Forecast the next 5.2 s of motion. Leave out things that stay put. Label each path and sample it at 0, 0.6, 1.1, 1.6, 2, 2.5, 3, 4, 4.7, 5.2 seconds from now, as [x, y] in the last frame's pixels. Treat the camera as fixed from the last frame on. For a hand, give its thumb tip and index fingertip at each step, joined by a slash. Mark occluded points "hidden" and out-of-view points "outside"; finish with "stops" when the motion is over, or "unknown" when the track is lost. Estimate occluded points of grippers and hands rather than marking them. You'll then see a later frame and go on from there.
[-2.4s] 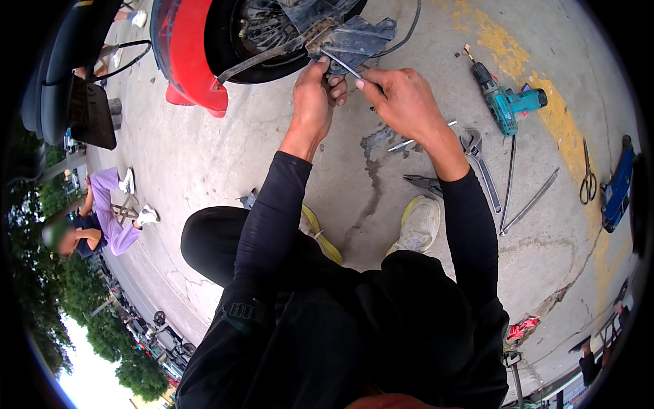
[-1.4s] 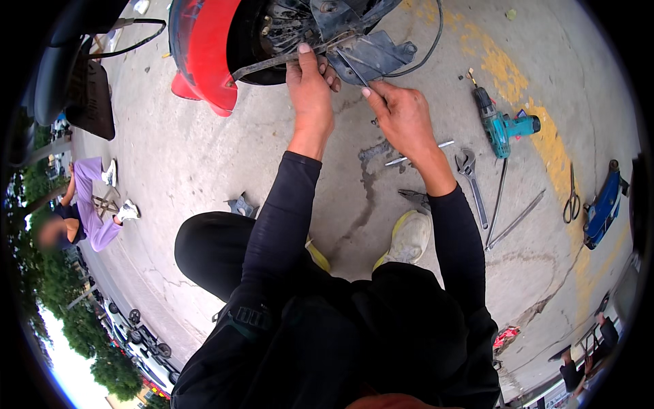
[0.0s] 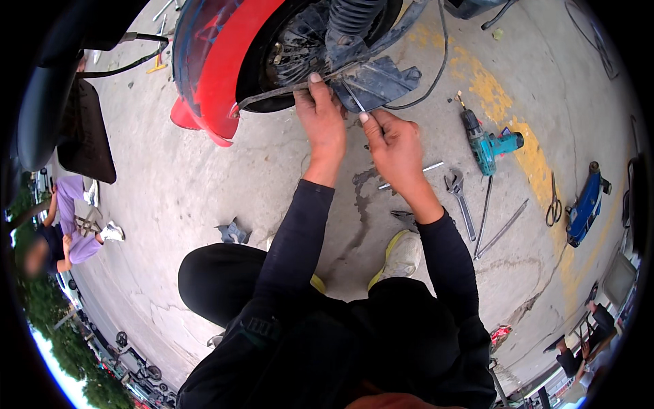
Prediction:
L-shaped metal hex key: [357, 101] [363, 109] [371, 118] [373, 116] [361, 113] [408, 143] [389, 183] [381, 172] [393, 137] [385, 126]
small brass-colored bolt: hidden hidden hidden hidden hidden [390, 103] [354, 144] [358, 134] [378, 101] [373, 93]
left hand: [315, 73]/[322, 87] [358, 92]/[359, 116] [356, 87]/[356, 113] [356, 85]/[356, 110] [346, 83]/[344, 109] [327, 110]/[335, 119] [348, 130]/[356, 131] [351, 127]/[354, 120] [320, 80]/[333, 87] [324, 85]/[339, 84]
right hand: [363, 117]/[373, 130] [365, 115]/[364, 132] [367, 142]/[388, 137] [368, 138]/[392, 131] [365, 132]/[377, 129] [429, 166]/[409, 176] [412, 208]/[411, 203] [399, 197]/[392, 207] [411, 164]/[412, 172] [398, 153]/[405, 167]

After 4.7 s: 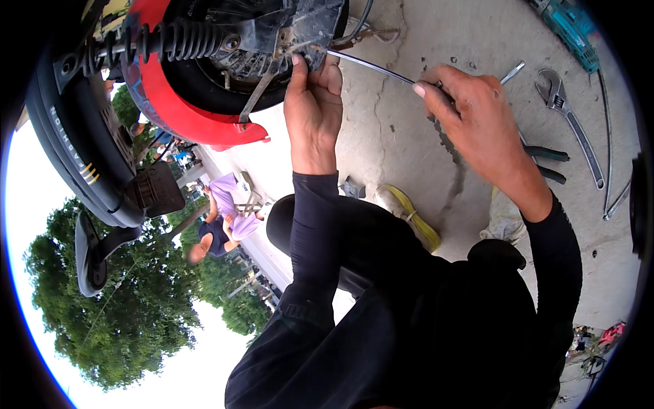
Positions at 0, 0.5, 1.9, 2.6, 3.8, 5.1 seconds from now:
L-shaped metal hex key: [378, 69] [346, 68] [324, 51] [320, 51] [339, 40] [348, 28]
small brass-colored bolt: [321, 49] [295, 54] [286, 43] [285, 41] hidden hidden
left hand: [288, 58]/[310, 51] [291, 61]/[305, 49] [295, 55]/[311, 48] [301, 55]/[317, 53] [271, 62]/[302, 48] [281, 64]/[282, 63]
right hand: [422, 89]/[440, 97] [390, 85]/[415, 96] [376, 80]/[391, 84] [345, 64]/[369, 66] [368, 60]/[376, 58] [378, 42]/[385, 36]

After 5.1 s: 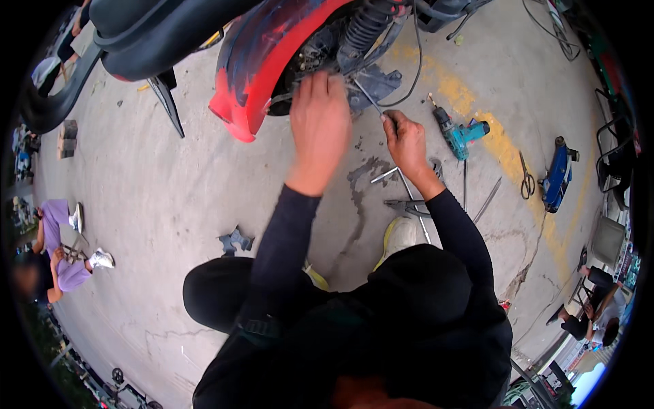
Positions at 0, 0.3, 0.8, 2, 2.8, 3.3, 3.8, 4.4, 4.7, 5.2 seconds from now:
L-shaped metal hex key: [370, 99] [371, 99] [370, 101] [369, 100] [374, 112] [374, 106] [369, 105] [357, 101] [362, 103] [387, 94]
left hand: [338, 89]/[329, 89] [329, 92]/[314, 95] [331, 91]/[316, 94] [336, 92]/[331, 84] [348, 106]/[365, 89] [345, 105]/[361, 88] [341, 102]/[358, 86] [344, 103]/[340, 118] [330, 96]/[330, 88] [348, 88]/[347, 84]
right hand: [385, 117]/[388, 116] [386, 116]/[388, 116] [382, 119]/[385, 120] [382, 107]/[372, 113] [378, 129]/[387, 122] [376, 129]/[388, 118] [380, 123]/[385, 112] [368, 117]/[362, 121] [371, 113]/[360, 120] [394, 92]/[388, 100]

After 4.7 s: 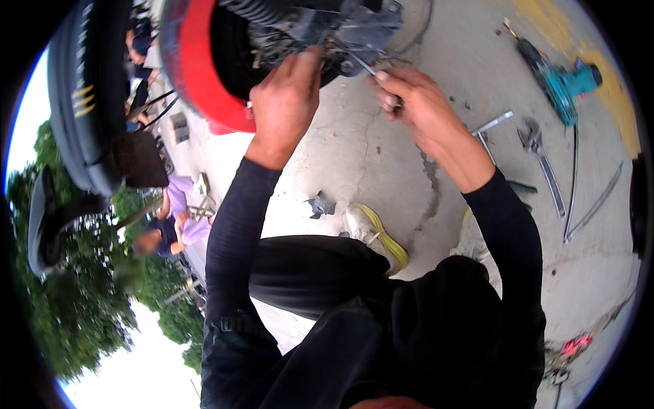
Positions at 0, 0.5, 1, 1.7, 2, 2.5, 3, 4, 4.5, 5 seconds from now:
L-shaped metal hex key: [364, 64] [402, 38] [359, 58] [397, 129] [405, 136] [391, 117] [365, 81] [352, 61] stops
small brass-colored bolt: hidden hidden hidden [366, 105] [376, 113] [366, 91] [347, 56] [336, 44] stops
left hand: [321, 69]/[319, 60] [338, 51]/[334, 48] [323, 54]/[333, 40] [322, 64]/[339, 69] [314, 52]/[336, 47] [311, 56]/[332, 52] [314, 58]/[333, 53] [329, 53]/[354, 57] [322, 53]/[349, 58] [323, 56]/[347, 59]
right hand: [380, 75]/[372, 85] [406, 34]/[409, 46] [374, 70]/[376, 88] [422, 151]/[414, 154] [432, 154]/[421, 159] [419, 141]/[409, 146] [387, 111]/[389, 106] [366, 92]/[373, 83] [369, 76]/[373, 85] [368, 86]/[372, 85]

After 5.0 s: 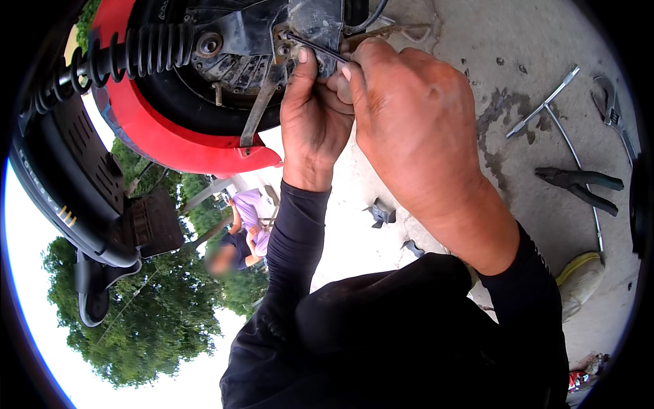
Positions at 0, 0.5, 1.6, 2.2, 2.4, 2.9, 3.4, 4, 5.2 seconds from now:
L-shaped metal hex key: [324, 50] [317, 35] [356, 30] [366, 30] [365, 25] [361, 27] [357, 28] [358, 35] [370, 32]
small brass-colored bolt: [287, 35] [278, 34] [305, 25] [316, 19] [315, 18] [312, 21] [308, 25] [307, 25] [319, 19]
left hand: [302, 52]/[337, 44] [309, 47]/[340, 43] [349, 27]/[366, 23] [268, 74]/[307, 58] [274, 70]/[304, 58] [274, 70]/[311, 58] [279, 64]/[313, 53] [277, 63]/[304, 50] [280, 66]/[303, 47]
right hand: [357, 75]/[366, 70] [378, 68]/[380, 59] [423, 78]/[391, 42] [415, 56]/[410, 41] [425, 49]/[408, 32] [420, 48]/[407, 32] [414, 47]/[407, 33] [409, 59]/[401, 44] [404, 41]/[411, 49]

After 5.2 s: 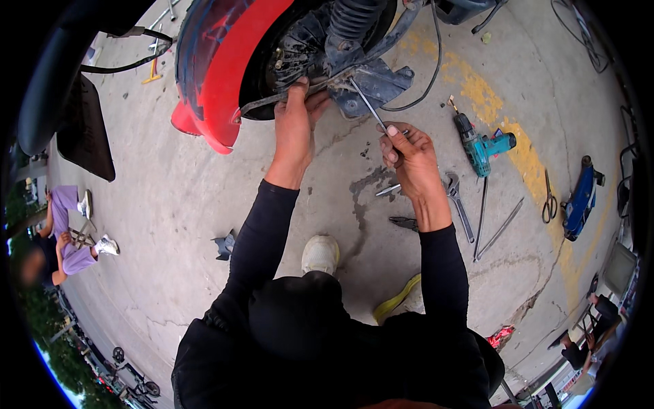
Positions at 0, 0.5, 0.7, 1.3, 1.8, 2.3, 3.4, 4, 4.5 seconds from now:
left hand: [301, 79]/[315, 80] [363, 103]/[371, 105] [362, 106]/[370, 107] [370, 104]/[381, 106] [367, 97]/[372, 98] [362, 93]/[367, 96] [350, 89]/[355, 91] [351, 94]/[358, 99] [359, 95]/[370, 107]
right hand: [390, 126]/[381, 129] [393, 127]/[385, 131] [390, 128]/[383, 130] [397, 127]/[382, 130] [383, 140]/[393, 136] [384, 140]/[396, 126] [389, 124]/[385, 138] [389, 135]/[393, 133] [389, 125]/[377, 141]

